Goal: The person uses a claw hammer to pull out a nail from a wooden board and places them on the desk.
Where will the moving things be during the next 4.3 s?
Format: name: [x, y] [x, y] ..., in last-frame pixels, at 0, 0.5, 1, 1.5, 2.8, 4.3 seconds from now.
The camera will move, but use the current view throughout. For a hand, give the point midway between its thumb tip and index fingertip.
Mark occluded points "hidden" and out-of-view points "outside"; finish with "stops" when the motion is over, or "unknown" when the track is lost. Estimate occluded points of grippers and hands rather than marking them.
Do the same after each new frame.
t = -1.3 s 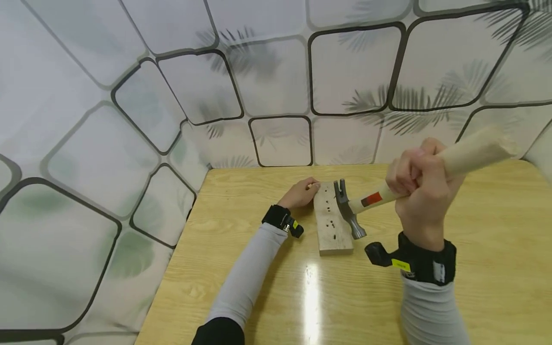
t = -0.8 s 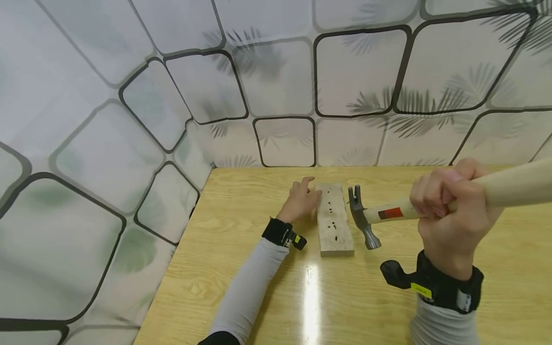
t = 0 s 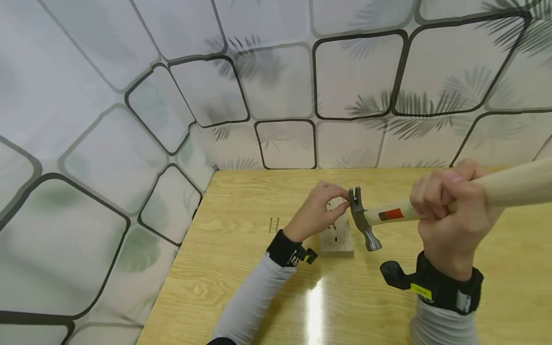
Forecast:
claw hammer with wooden handle: [412, 209] [413, 211] [412, 214] [408, 214] [439, 222] hidden
small metal nail: [348, 201] [349, 199] [292, 198] [282, 218] hidden hidden
left hand: [350, 203] [350, 198] [295, 200] [281, 219] [309, 198] unknown
right hand: [447, 188] [447, 188] [443, 189] [438, 187] [463, 187] unknown

